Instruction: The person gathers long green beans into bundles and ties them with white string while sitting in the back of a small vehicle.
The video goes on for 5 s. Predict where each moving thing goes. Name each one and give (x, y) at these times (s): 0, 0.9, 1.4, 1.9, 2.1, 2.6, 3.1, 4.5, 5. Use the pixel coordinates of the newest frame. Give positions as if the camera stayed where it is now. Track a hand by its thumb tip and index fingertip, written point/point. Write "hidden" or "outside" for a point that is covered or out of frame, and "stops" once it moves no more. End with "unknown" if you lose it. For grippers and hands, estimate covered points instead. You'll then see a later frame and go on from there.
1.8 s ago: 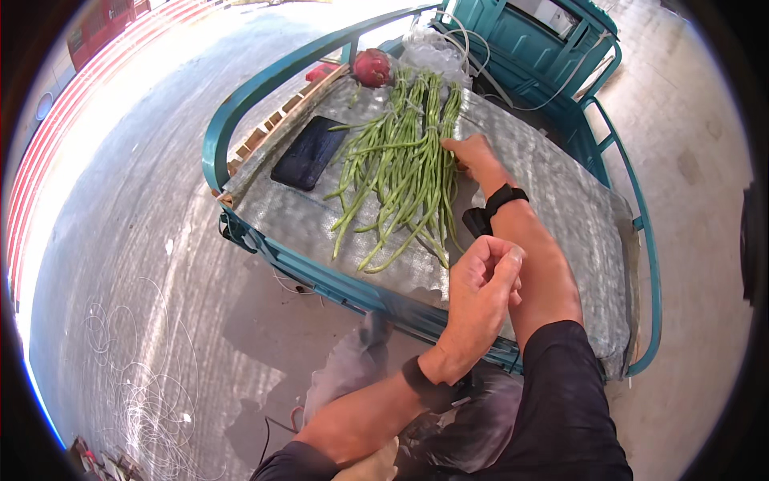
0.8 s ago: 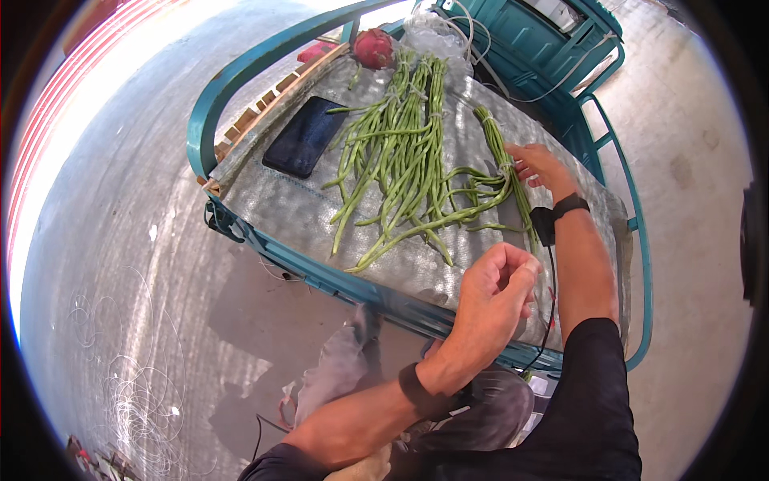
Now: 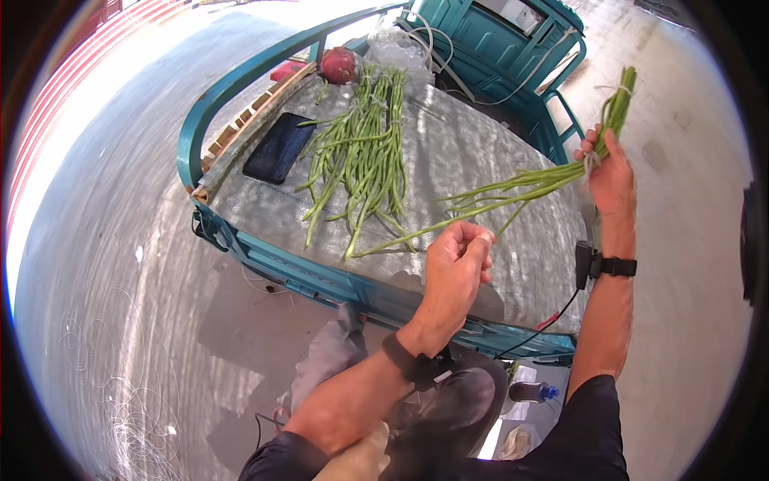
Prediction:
bundle of long green beans: (583, 168) (578, 429) (515, 431) (500, 391) (495, 389) (499, 391) (559, 381) stops
bundle of long green beans: (393, 156) (393, 156) (393, 156) (393, 156) (393, 156) (393, 156) (393, 156) (461, 143) (557, 244)
white string tie: hidden hidden hidden hidden hidden hidden hidden (452, 123) (531, 222)
left hand: (487, 233)/(492, 238) (514, 269)/(512, 271) (512, 268)/(507, 267) (509, 274)/(504, 275) (510, 274)/(506, 275) (512, 277)/(507, 278) (511, 260)/(507, 262) (451, 210)/(454, 211) (471, 200)/(493, 219)
right hand: (611, 133)/(597, 129) (584, 423)/(574, 418) (508, 422)/(504, 425) (481, 389)/(492, 390) (473, 389)/(482, 391) (476, 392)/(478, 394) (561, 367)/(554, 367) (461, 119)/(454, 122) (540, 244)/(551, 232)

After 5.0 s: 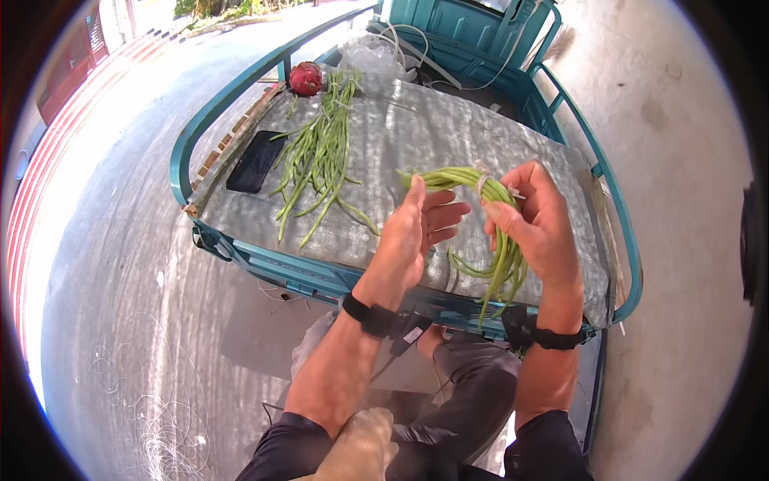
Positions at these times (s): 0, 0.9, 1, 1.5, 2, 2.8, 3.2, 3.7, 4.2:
bundle of long green beans: (499, 198) (438, 221) (443, 223) (449, 225) (447, 223) (438, 215) (435, 220) (441, 221) (447, 219)
white string tie: (482, 184) (443, 249) (446, 253) (451, 259) (457, 261) (479, 252) (460, 256) stops
white string tie: (412, 178) (445, 140) (453, 140) (462, 147) (458, 147) (448, 137) (435, 138) (435, 139) (429, 136)
left hand: (423, 175)/(457, 192) (421, 174)/(463, 185) (426, 178)/(467, 190) (435, 185)/(474, 198) (436, 184)/(470, 199) (426, 180)/(462, 194) (420, 181)/(458, 190) (430, 183)/(461, 188) (441, 186)/(465, 188)
right hand: (495, 205)/(508, 192) (472, 265)/(481, 253) (468, 266)/(475, 256) (469, 274)/(475, 272) (475, 283)/(481, 284) (539, 243)/(532, 253) (550, 239)/(544, 241) (469, 276)/(480, 270) (482, 274)/(488, 267)

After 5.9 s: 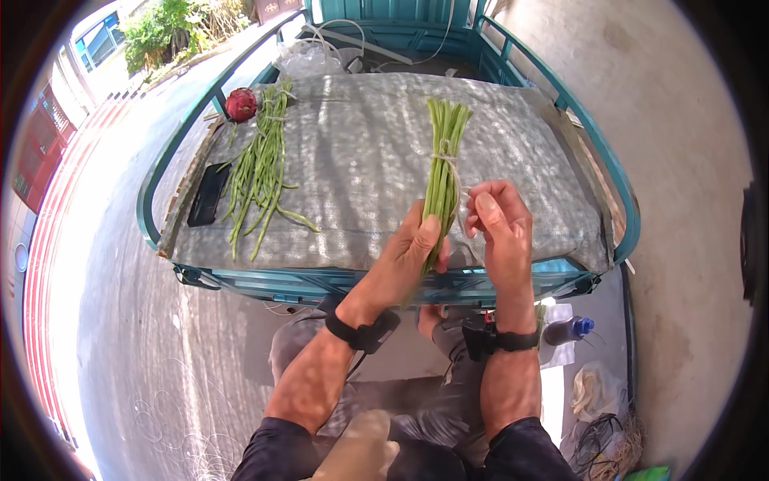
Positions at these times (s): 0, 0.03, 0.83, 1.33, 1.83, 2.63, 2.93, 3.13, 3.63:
bundle of long green beans: (439, 204) (441, 206) (411, 211) (411, 216) (400, 225) (384, 215) (383, 223) (404, 217) (405, 199)
white string tie: hidden hidden (451, 251) (454, 239) (493, 241) hidden hidden hidden hidden
white string tie: (447, 161) (450, 165) (432, 190) (453, 186) (514, 196) (626, 135) (591, 220) (597, 223) hidden
left hand: (435, 211)/(452, 210) (440, 215)/(454, 214) (428, 208)/(429, 218) (406, 195)/(432, 208) (416, 222)/(413, 234) (382, 182)/(408, 201) (379, 182)/(408, 201) (404, 184)/(426, 198) (418, 185)/(426, 180)
right hand: (483, 197)/(478, 195) (474, 199)/(473, 196) (455, 223)/(462, 225) (515, 194)/(515, 200) (569, 194)/(566, 197) (634, 138)/(632, 137) (601, 232)/(602, 226) (604, 254)/(611, 221) (582, 203)/(579, 203)

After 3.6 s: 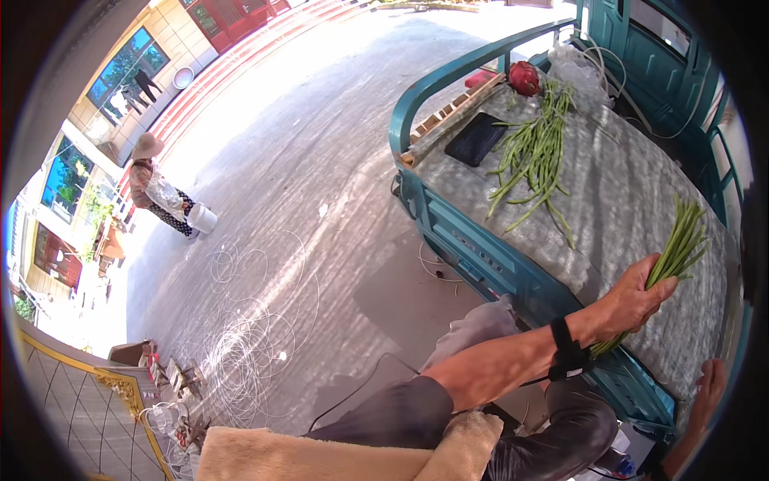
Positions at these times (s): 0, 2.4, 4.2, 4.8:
bundle of long green beans: (655, 279) (685, 361) (695, 355) (695, 355)
left hand: (674, 278)/(671, 275) (642, 386)/(651, 360) (592, 403)/(593, 395) (594, 410)/(597, 402)

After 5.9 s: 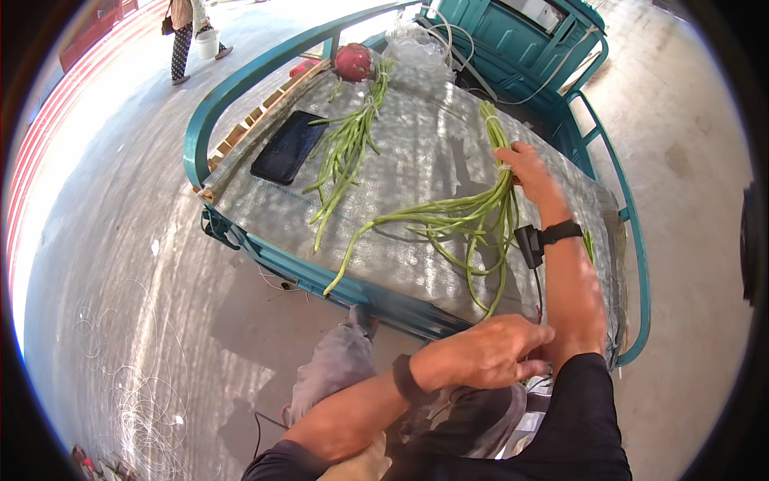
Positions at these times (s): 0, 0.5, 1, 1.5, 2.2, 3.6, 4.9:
bundle of long green beans: (500, 192) (692, 265) (587, 270) (488, 259) (469, 252) (473, 253) (477, 253)
white string tie: (505, 167) (709, 254) hidden hidden (515, 322) (523, 342) (569, 334)
white string tie: (490, 119) hidden (621, 187) (516, 208) (517, 206) (533, 218) (528, 225)
left hand: (532, 366)/(539, 352) (497, 226)/(496, 224) (509, 223)/(516, 218) (502, 228)/(500, 217) (462, 193)/(492, 214) (465, 200)/(495, 225) (497, 224)/(506, 238)
right hand: (494, 155)/(499, 161) (736, 232)/(721, 206) (575, 271)/(584, 254) (479, 290)/(517, 244) (517, 295)/(513, 284) (554, 321)/(544, 316) (587, 302)/(591, 302)

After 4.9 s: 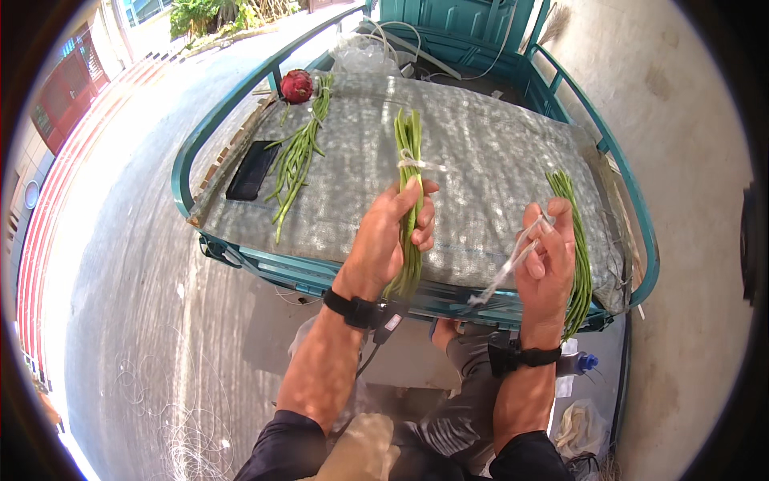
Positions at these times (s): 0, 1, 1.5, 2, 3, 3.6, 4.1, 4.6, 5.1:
bundle of long green beans: (411, 210) (447, 223) (478, 256) (445, 235) (439, 230) (477, 248) (523, 271) (561, 227) (533, 223)
white string tie: (511, 262) hidden hidden (599, 227) (603, 250) (604, 250) hidden hidden hidden
white string tie: (413, 164) (470, 201) (501, 244) (562, 216) (601, 225) (598, 223) hidden hidden hidden
left hand: (411, 177)/(435, 190) (447, 198)/(464, 221) (474, 225)/(491, 265) (465, 213)/(457, 242) (435, 187)/(460, 218) (469, 207)/(491, 252) (519, 290)/(517, 291) (526, 322)/(520, 292) (516, 304)/(501, 295)
right hand: (536, 228)/(541, 226) (499, 225)/(500, 233) (556, 210)/(548, 213) (643, 228)/(637, 229) (614, 252)/(620, 246) (518, 226)/(481, 217) (566, 220)/(544, 242) (582, 120)/(582, 139) (518, 165)/(543, 150)

